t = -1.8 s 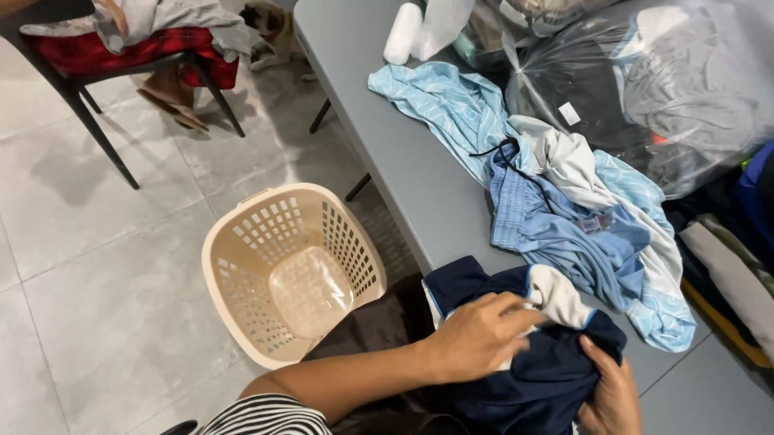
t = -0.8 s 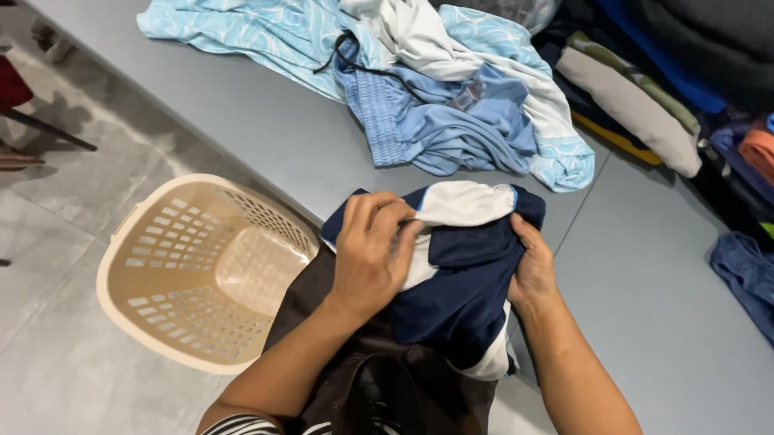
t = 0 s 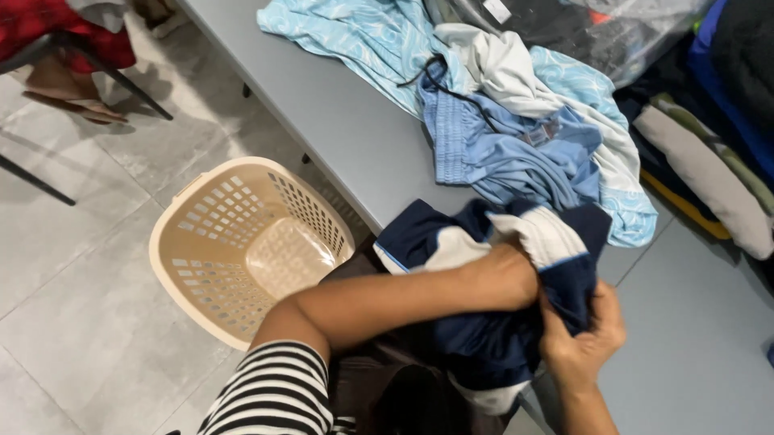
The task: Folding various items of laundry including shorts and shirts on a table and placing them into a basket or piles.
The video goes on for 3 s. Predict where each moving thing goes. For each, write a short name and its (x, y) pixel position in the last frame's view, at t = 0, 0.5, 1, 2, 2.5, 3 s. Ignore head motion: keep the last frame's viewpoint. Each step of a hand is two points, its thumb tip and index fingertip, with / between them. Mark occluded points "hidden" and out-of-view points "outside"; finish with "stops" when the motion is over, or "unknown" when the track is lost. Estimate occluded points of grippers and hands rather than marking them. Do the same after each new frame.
navy shorts with white side stripes: (502, 308) (490, 281) (489, 293) (486, 303) (472, 311) (474, 377)
left hand: (528, 293)/(529, 295) (521, 262)/(530, 257) (516, 261)/(531, 251) (513, 238)/(536, 214) (505, 231)/(527, 215) (514, 370)/(557, 363)
right hand: (548, 293)/(574, 282) (482, 322)/(502, 279) (559, 249)/(564, 216) (578, 264)/(586, 251) (509, 284)/(536, 254) (548, 382)/(537, 369)

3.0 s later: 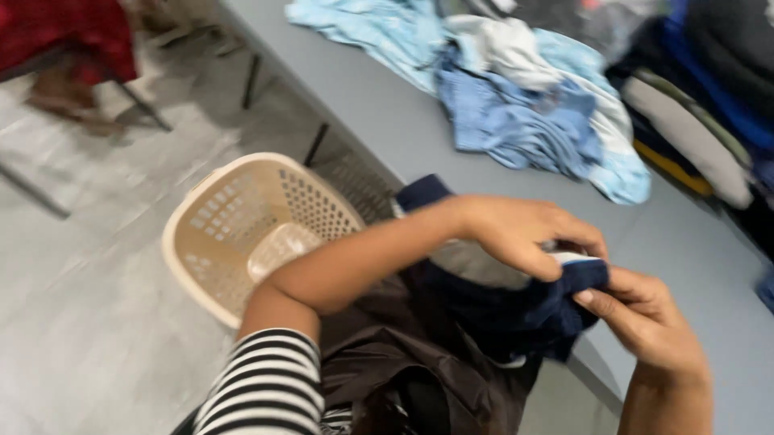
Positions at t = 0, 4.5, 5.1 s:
navy shorts with white side stripes: (514, 296) (681, 217) (688, 151)
right hand: (580, 294)/(568, 286) outside outside

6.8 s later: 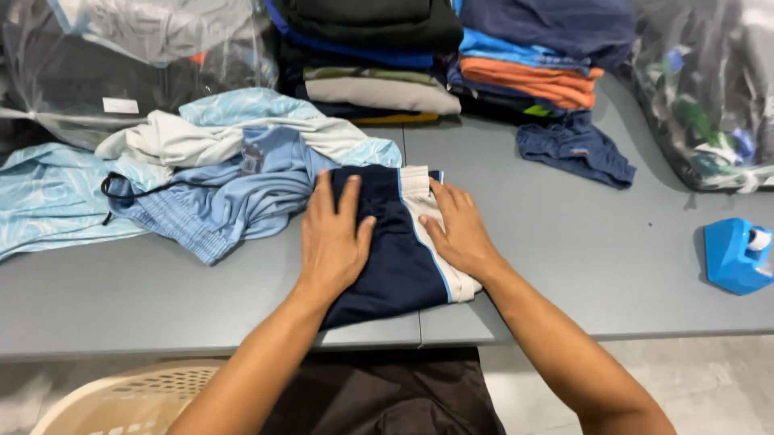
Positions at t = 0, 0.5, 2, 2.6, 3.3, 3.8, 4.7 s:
navy shorts with white side stripes: (393, 248) (398, 249) (657, 80) (530, 11) outside stops
light blue drawstring shorts: (218, 199) (218, 199) (218, 199) (218, 199) (218, 199) (241, 188) (338, 145)
left hand: (371, 219)/(354, 178) (359, 220)/(341, 175) (421, 151)/(437, 147) (418, 150)/(435, 148) (428, 185)/(438, 175) (387, 338)/(377, 342) (166, 201)/(175, 196)
right hand: (425, 216)/(430, 178) (420, 217)/(444, 179) (695, 58)/(686, 17) outside (418, 117)/(408, 96) (201, 265)/(200, 212) (395, 32)/(374, 43)

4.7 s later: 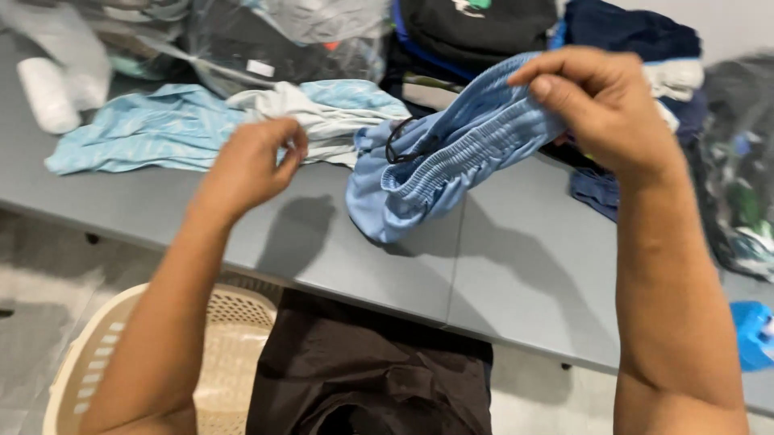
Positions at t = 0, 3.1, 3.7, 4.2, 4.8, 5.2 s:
light blue drawstring shorts: (441, 151) (528, 206) (587, 218) (509, 192) (470, 239) (456, 256)
left hand: (300, 160)/(307, 158) (457, 65)/(466, 31) (700, 130)/(728, 97) (562, 106)/(592, 34) (429, 316)/(459, 301) (422, 300)/(430, 287)

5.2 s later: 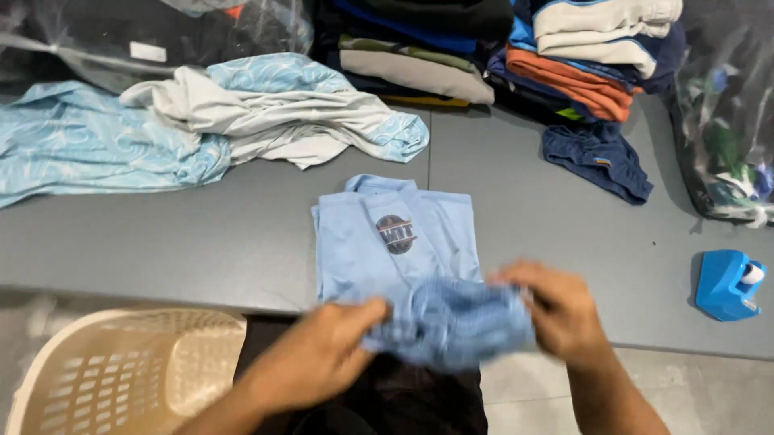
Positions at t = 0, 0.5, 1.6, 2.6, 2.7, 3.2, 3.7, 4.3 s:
light blue drawstring shorts: (411, 272) (434, 68) (328, 262) (429, 268) (430, 273) (426, 263) (435, 270) outside
right hand: (516, 289)/(498, 275) (651, 137)/(666, 107) (337, 194)/(323, 153) (461, 260)/(490, 228) (464, 259)/(495, 230) (462, 266)/(491, 226) (495, 285)/(479, 258) outside

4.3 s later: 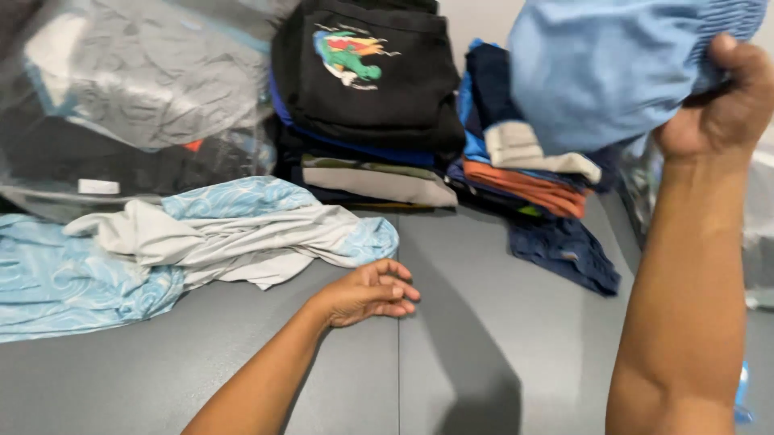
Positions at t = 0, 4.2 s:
right hand: (705, 55)/(698, 12) (409, 240)/(417, 256)

